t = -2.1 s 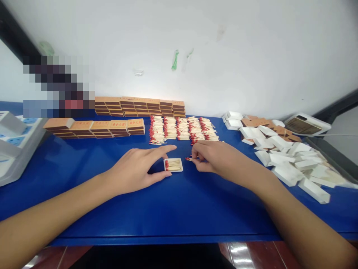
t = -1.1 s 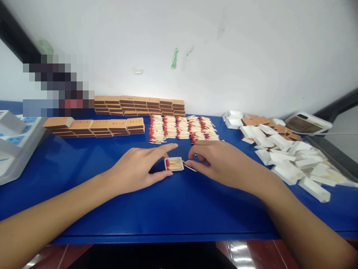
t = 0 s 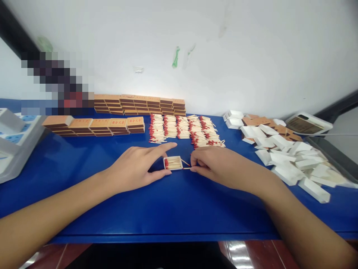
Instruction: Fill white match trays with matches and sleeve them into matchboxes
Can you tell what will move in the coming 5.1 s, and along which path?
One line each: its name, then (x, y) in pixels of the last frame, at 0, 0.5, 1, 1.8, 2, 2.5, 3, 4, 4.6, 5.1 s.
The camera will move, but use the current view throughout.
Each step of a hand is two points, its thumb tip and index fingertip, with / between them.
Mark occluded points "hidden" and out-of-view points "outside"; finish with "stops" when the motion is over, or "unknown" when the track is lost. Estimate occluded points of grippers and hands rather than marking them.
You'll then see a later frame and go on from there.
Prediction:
red-tipped match: (187, 168) (175, 166) hidden hidden hidden hidden hidden hidden hidden hidden
right hand: (195, 167)/(199, 171) (182, 164)/(183, 166) (184, 161)/(188, 164) (183, 156)/(180, 159) (183, 160)/(180, 162) (179, 162)/(179, 163) (196, 154)/(199, 157) (207, 143)/(211, 149) (207, 157)/(209, 159) (205, 157)/(210, 162)

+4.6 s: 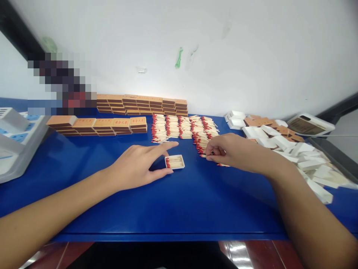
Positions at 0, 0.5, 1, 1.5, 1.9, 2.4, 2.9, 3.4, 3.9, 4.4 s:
small bunch of red-tipped matches: (206, 156) (204, 158) (199, 158) (198, 158) (194, 157) (177, 164) (175, 164) hidden hidden hidden
left hand: (170, 169)/(176, 144) (169, 169)/(176, 144) (170, 170)/(177, 145) (169, 170)/(177, 145) (171, 171)/(178, 145) (173, 172)/(180, 142) (170, 171)/(178, 142) (168, 164)/(168, 159) (168, 164)/(170, 157) (169, 166)/(171, 155)
right hand: (210, 157)/(211, 159) (208, 157)/(213, 162) (204, 159)/(208, 161) (199, 159)/(207, 162) (195, 160)/(201, 162) (179, 164)/(181, 164) (182, 163)/(177, 165) (213, 149)/(218, 153) (206, 154)/(210, 158) (203, 155)/(210, 159)

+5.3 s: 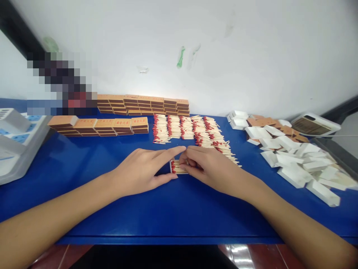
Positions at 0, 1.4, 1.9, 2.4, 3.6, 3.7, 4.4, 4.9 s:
small bunch of red-tipped matches: hidden hidden hidden (206, 152) (179, 166) (179, 166) hidden hidden
left hand: (173, 175)/(182, 151) (174, 175)/(181, 152) (173, 171)/(173, 165) (172, 170)/(175, 160) (174, 175)/(183, 148) (174, 175)/(183, 147) (172, 171)/(177, 153) (172, 172)/(178, 151)
right hand: (182, 166)/(186, 169) (184, 163)/(186, 167) (215, 137)/(218, 141) (211, 153)/(212, 156) (182, 164)/(183, 166) (184, 163)/(184, 165) (226, 143)/(228, 146) (218, 154)/(219, 156)

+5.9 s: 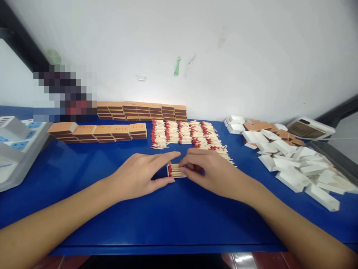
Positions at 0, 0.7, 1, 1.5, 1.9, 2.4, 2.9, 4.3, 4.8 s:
small bunch of red-tipped matches: hidden hidden hidden (206, 158) (203, 160) (203, 162) (181, 170) (178, 172) hidden
right hand: (186, 169)/(183, 173) (191, 173)/(185, 177) (209, 148)/(209, 151) (209, 156)/(210, 159) (204, 158)/(208, 161) (207, 161)/(213, 165) (191, 171)/(190, 172) (183, 172)/(182, 174) (180, 176)/(182, 180)

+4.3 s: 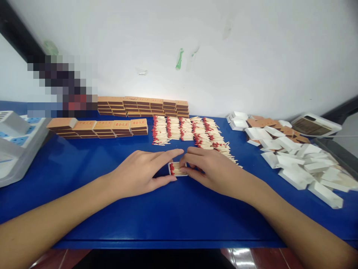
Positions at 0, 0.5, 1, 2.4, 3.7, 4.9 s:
small bunch of red-tipped matches: hidden hidden hidden hidden (207, 150) (182, 168)
left hand: (174, 177)/(182, 153) (173, 178)/(182, 153) (174, 178)/(182, 154) (171, 176)/(179, 151) (173, 176)/(172, 168) (177, 178)/(184, 149)
right hand: (184, 168)/(183, 170) (181, 173)/(183, 176) (182, 169)/(186, 172) (207, 162)/(210, 165) (210, 150)/(211, 154) (189, 170)/(189, 170)

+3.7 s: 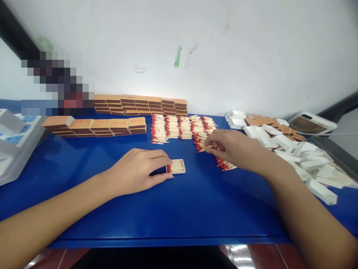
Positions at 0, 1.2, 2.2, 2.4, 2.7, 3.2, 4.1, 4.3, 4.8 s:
small bunch of red-tipped matches: (205, 149) (181, 167) (180, 168) (179, 168) (179, 168) hidden hidden hidden hidden
left hand: (171, 174)/(171, 166) (176, 177)/(183, 147) (175, 178)/(185, 148) (175, 178)/(184, 148) (174, 178)/(183, 148) (173, 177)/(182, 150) (172, 173)/(174, 166) stops
right hand: (209, 148)/(210, 152) (187, 168)/(188, 168) (183, 166)/(183, 167) (183, 166)/(182, 166) (183, 166)/(179, 167) (185, 167)/(184, 171) (207, 151)/(215, 157) (206, 152)/(212, 156) (207, 154)/(212, 158)

